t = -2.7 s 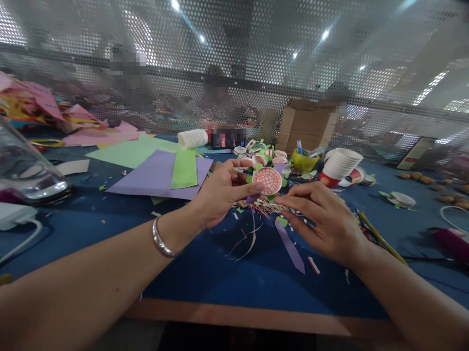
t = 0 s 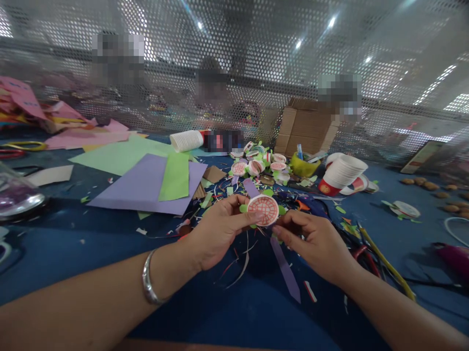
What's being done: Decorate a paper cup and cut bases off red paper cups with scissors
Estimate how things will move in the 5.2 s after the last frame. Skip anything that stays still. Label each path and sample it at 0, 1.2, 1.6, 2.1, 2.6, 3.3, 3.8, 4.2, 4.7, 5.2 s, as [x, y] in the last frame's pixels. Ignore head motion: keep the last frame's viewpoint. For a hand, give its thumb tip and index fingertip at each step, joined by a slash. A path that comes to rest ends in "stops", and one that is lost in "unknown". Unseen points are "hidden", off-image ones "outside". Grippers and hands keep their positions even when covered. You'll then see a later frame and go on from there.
pink patterned cup-base turtle with green paper legs: [262, 211] [258, 211] [260, 218] [276, 183] hidden hidden hidden hidden hidden hidden
pointed purple paper strip: [286, 270] [286, 270] [286, 270] [286, 270] [286, 270] [286, 270] [286, 270] [287, 277] [274, 255] [266, 226]
left hand: [269, 211]/[254, 206] [264, 210]/[246, 205] [271, 224]/[256, 212] [245, 191]/[237, 190] [218, 187]/[222, 201] [249, 211]/[247, 214] [255, 221]/[250, 224] [267, 235]/[269, 227] [273, 243]/[273, 232] [268, 225]/[269, 231]
right hand: [272, 227]/[277, 237] [277, 226]/[280, 219] [260, 233]/[267, 208] [272, 195]/[280, 177] [280, 168]/[284, 167] [290, 223]/[290, 225] [279, 247]/[276, 244] [281, 243]/[281, 246] [285, 234]/[281, 230] [282, 242]/[276, 240]

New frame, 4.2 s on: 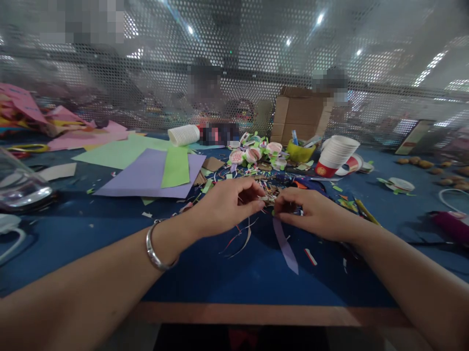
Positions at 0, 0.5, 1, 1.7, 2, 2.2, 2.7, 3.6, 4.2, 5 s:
pointed purple paper strip: [286, 244] [272, 222] [263, 197] [272, 194] [272, 193] [270, 198] [274, 207] [274, 208] [272, 203] [278, 194]
left hand: [265, 204]/[266, 198] [271, 209]/[269, 201] [265, 196]/[266, 200] [282, 206]/[280, 204] [275, 204]/[275, 211] [271, 205]/[271, 214] [279, 220]/[272, 224] [275, 225]/[269, 226] [275, 217]/[275, 219] [279, 197]/[275, 195]
right hand: [279, 213]/[279, 216] [281, 200]/[277, 197] [278, 207]/[273, 207] [276, 202]/[281, 208] [275, 203]/[280, 208] [275, 198]/[278, 202] [277, 199]/[279, 206] [276, 200]/[280, 206] [278, 197]/[278, 203] [284, 193]/[284, 201]

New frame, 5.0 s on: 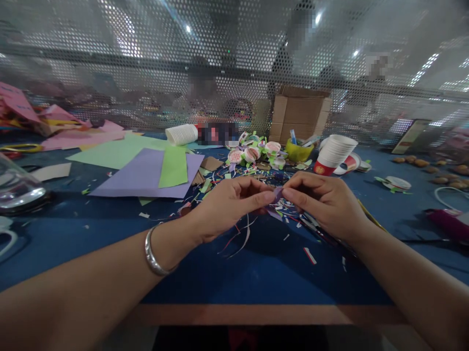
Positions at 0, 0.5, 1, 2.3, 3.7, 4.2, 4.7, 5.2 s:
pointed purple paper strip: [277, 194] [253, 201] [258, 204] [261, 203] [270, 218] [271, 219] [268, 235] [265, 252]
short pointed purple paper piece: hidden hidden hidden hidden hidden [262, 250] [250, 244] [250, 244]
black-handled scissors: hidden [332, 239] hidden [295, 228] [292, 225] [320, 244] [328, 245] [325, 248]
left hand: [277, 197]/[273, 195] [252, 198]/[260, 197] [256, 208]/[268, 191] [257, 213]/[271, 192] [269, 228]/[285, 206] [268, 241]/[276, 215] [265, 238]/[269, 237] [261, 261]/[263, 255]
right hand: [283, 192]/[283, 200] [304, 183]/[306, 189] unknown

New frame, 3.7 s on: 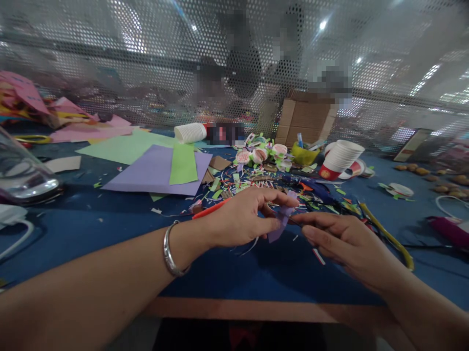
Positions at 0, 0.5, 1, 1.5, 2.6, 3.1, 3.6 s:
pointed purple paper strip: [282, 217] [282, 218] [279, 233] [276, 250] [282, 245] stops
short pointed purple paper piece: hidden [280, 247] [268, 241] stops
black-handled scissors: [308, 224] [333, 244] [339, 245] [337, 248] [336, 253] hidden hidden
left hand: [285, 226]/[299, 206] [282, 239]/[288, 214] [279, 236]/[281, 236] [275, 258]/[275, 253] [245, 182]/[241, 193] [257, 200]/[266, 198] [260, 201]/[269, 199]
right hand: [300, 227]/[287, 222] [320, 246]/[310, 231] [332, 246]/[322, 229] [328, 250]/[318, 235] [293, 192]/[316, 210] [280, 196]/[290, 212] [279, 201]/[280, 212]

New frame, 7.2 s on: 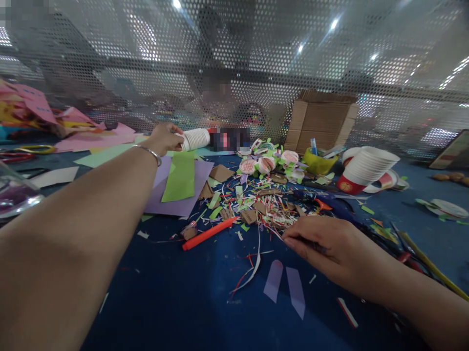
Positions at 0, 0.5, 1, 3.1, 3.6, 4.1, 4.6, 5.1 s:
red and white paper cup: [182, 141] [175, 141] [167, 141] [299, 218] [317, 231] [301, 199] [286, 193] [271, 184]
red and white paper cup: [178, 141] [168, 140] [156, 137] hidden [133, 234] stops
red and yellow handled scissors: [418, 261] [418, 261] [418, 261] [418, 261] [418, 261] [418, 261] [431, 289] [453, 275]
right hand: [290, 241]/[285, 247] [290, 241]/[285, 248] [290, 240]/[286, 247] [339, 224]/[340, 231] [354, 222]/[352, 225] [361, 197]/[359, 200] [416, 264]/[421, 268] [456, 286]/[450, 263]

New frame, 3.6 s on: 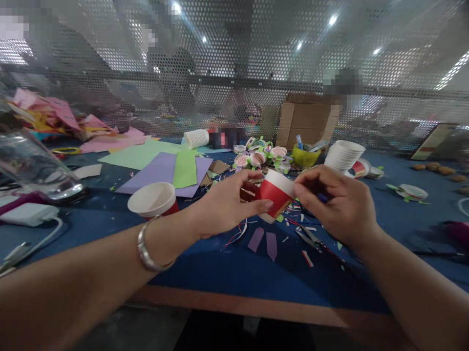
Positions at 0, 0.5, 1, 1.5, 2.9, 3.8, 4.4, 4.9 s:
red and white paper cup: [275, 194] [268, 176] [257, 172] [247, 166] [253, 164] [258, 164] [263, 165] [269, 170]
red and yellow handled scissors: [374, 228] [374, 228] [380, 248] [397, 238] [307, 212] [314, 215] [311, 213] [305, 209]
left hand: [276, 202]/[269, 179] [273, 181]/[268, 176] [249, 169]/[251, 175] [246, 168]/[240, 170] [251, 174]/[240, 163] [256, 179]/[242, 163] [260, 181]/[252, 162] [266, 183]/[257, 168]
right hand: [298, 187]/[297, 189] [306, 172]/[306, 175] [354, 222]/[362, 227] [379, 234]/[384, 223] [279, 201]/[275, 213] [281, 199]/[274, 213] [280, 195]/[274, 210] [275, 193]/[279, 210]

